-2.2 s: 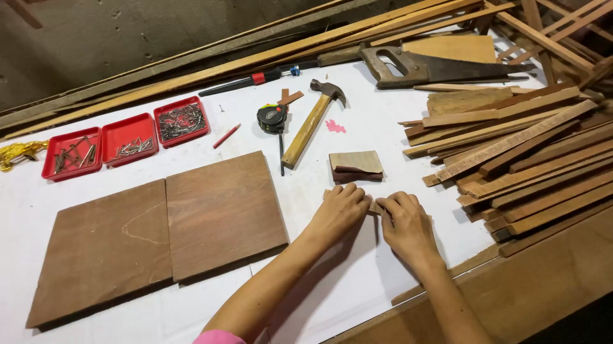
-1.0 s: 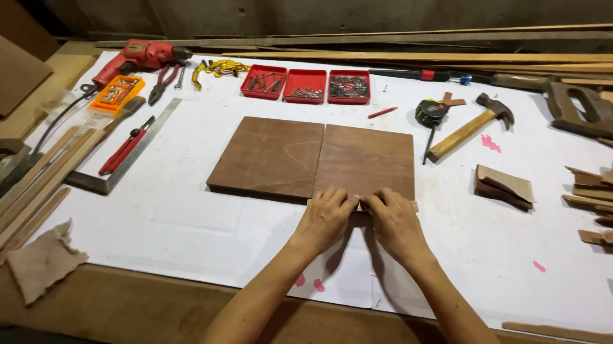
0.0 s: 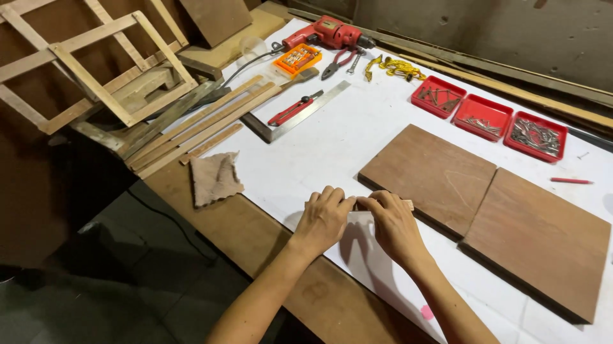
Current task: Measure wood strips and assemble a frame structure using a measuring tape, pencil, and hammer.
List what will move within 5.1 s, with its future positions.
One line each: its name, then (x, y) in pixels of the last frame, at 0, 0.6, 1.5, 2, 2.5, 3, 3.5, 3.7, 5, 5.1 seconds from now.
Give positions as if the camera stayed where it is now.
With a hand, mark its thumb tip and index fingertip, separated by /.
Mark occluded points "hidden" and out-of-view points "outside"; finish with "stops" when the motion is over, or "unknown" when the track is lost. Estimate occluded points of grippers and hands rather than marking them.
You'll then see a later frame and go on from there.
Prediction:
short wood strip: (358, 204) (290, 188) (231, 151) (230, 153) (230, 154) (229, 151) (197, 163) stops
left hand: (342, 212)/(351, 199) (272, 199)/(276, 184) (215, 158)/(218, 149) (216, 157)/(215, 147) (216, 159)/(214, 148) (223, 156)/(223, 147) (263, 163)/(266, 153) (280, 169)/(283, 160) (208, 131)/(215, 132) (210, 134)/(214, 132)
right hand: (380, 212)/(361, 200) (301, 189)/(280, 183) (240, 148)/(215, 136) (235, 147)/(218, 138) (230, 151)/(217, 140) (234, 147)/(221, 137) (277, 158)/(268, 145) (293, 165)/(283, 152) (227, 116)/(217, 115) (226, 118)/(215, 113)

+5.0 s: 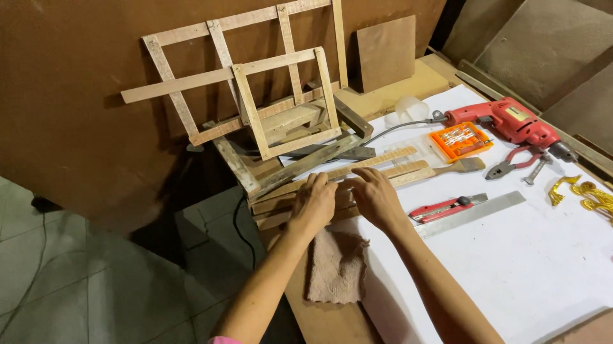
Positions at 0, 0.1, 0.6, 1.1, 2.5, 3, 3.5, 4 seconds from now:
long light wood strip: (343, 185) (343, 185) (343, 186) (368, 195) outside outside outside outside
left hand: (325, 192)/(330, 193) (324, 194)/(328, 192) (325, 193)/(328, 187) (351, 192)/(354, 191) outside outside outside outside
right hand: (355, 189)/(345, 183) (352, 190)/(343, 178) (354, 190)/(348, 181) (375, 194)/(371, 185) outside outside outside outside

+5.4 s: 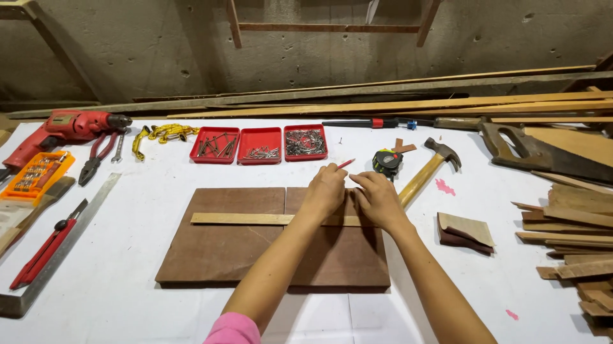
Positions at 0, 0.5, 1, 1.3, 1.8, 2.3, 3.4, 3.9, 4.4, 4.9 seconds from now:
red pencil: (344, 164) (339, 169) (333, 174) (316, 206) (298, 236) (280, 251) stops
black and green tape measure: (387, 162) (387, 162) (387, 162) (387, 162) (387, 162) (387, 162) (392, 163) (394, 155) (364, 190) (341, 232)
left hand: (339, 182)/(344, 176) (340, 169)/(342, 165) (326, 178)/(326, 175) (308, 211)/(308, 208) (289, 245)/(286, 243) (322, 228)/(319, 222) (396, 179)/(395, 150) (395, 171)/(396, 138) (365, 212)/(363, 171) (340, 255)/(337, 216)
right hand: (355, 191)/(351, 176) (351, 170)/(348, 160) (344, 183)/(336, 168) (327, 210)/(317, 202) (305, 248)/(298, 240) (331, 233)/(328, 219) (404, 170)/(403, 151) (403, 162)/(409, 139) (375, 201)/(382, 179) (362, 234)/(358, 223)

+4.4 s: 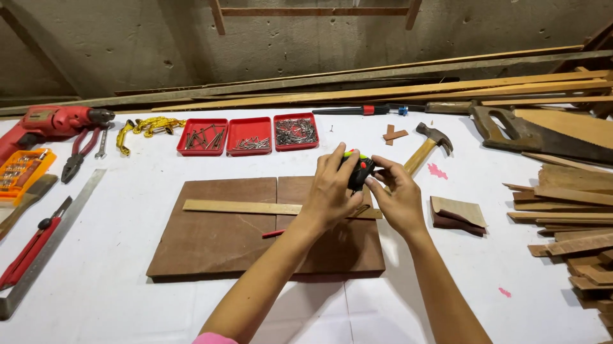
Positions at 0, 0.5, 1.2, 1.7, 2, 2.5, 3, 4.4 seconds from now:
long light wood strip: (283, 209) (283, 209) (281, 219) (281, 220) (276, 219) (263, 221) (279, 214) (279, 214)
black and green tape measure: (356, 171) (332, 216) (326, 230) (323, 228) (307, 216) (294, 209) (331, 211) (340, 207)
left hand: (357, 192)/(354, 151) (333, 235)/(329, 197) (333, 254)/(323, 217) (329, 251)/(326, 215) (317, 233)/(309, 202) (300, 229)/(295, 198) (330, 237)/(340, 198) (338, 222)/(348, 195)
right hand: (366, 180)/(373, 158) (355, 214)/(350, 203) (344, 226)/(341, 217) (337, 241)/(337, 223) (328, 235)/(323, 221) (318, 226)/(311, 210) (354, 221)/(354, 199) (369, 218)/(368, 214)

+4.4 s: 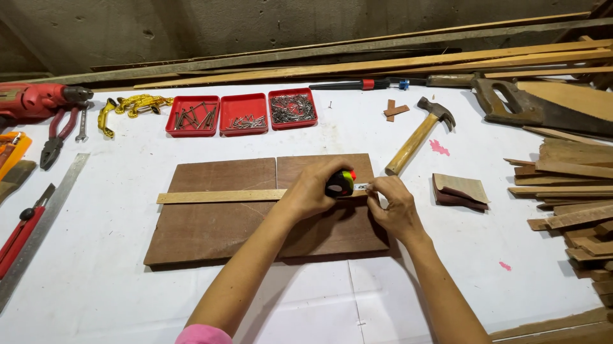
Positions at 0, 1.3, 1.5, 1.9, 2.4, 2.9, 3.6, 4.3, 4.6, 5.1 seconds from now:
long light wood strip: (265, 195) (265, 195) (265, 195) (265, 195) (265, 195) (265, 195) (280, 190) stops
black and green tape measure: (340, 183) (366, 178) (367, 178) (368, 179) (368, 183) (344, 184) (336, 186) (318, 187) (319, 187) (305, 188)
left hand: (339, 199)/(350, 171) (362, 192)/(377, 165) (360, 192)/(379, 168) (358, 190)/(379, 168) (357, 189)/(378, 170) (336, 196)/(352, 173) (336, 198)/(342, 174) (319, 200)/(327, 175) (319, 201)/(328, 175) (304, 203)/(313, 176)
right hand: (370, 194)/(369, 190) (391, 187)/(387, 179) (390, 187)/(388, 178) (387, 187)/(386, 181) (381, 195)/(381, 183) (379, 193)/(380, 187) (363, 189)/(381, 194) (358, 192)/(358, 191) (345, 205)/(348, 188) (338, 215)/(329, 185)

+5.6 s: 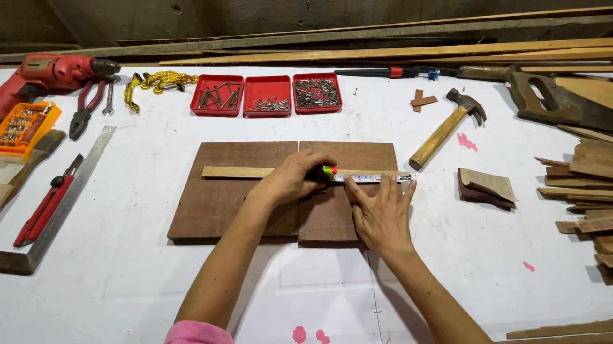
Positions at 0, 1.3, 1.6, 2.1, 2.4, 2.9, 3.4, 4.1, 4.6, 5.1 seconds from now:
red pencil: hidden hidden hidden hidden (294, 165) (320, 148) (313, 147) (309, 149) (319, 147) (329, 145)
black and green tape measure: (323, 173) (330, 174) (326, 174) (326, 174) (326, 174) (329, 172) (315, 170) (307, 171) (315, 170) (319, 171)
left hand: (321, 186)/(332, 162) (324, 194)/(332, 149) (320, 199)/(315, 148) (307, 192)/(304, 156) (299, 178)/(297, 163) (332, 186)/(333, 164) (318, 182)/(316, 165) (310, 184)/(309, 165) (328, 182)/(319, 157) (322, 149)/(335, 151)
right hand: (356, 206)/(347, 175) (350, 205)/(347, 176) (351, 206)/(347, 177) (350, 204)/(346, 177) (349, 204)/(346, 176) (350, 205)/(344, 172) (347, 204)/(339, 172) (340, 203)/(337, 174) (330, 209)/(328, 177) (327, 211)/(331, 179)

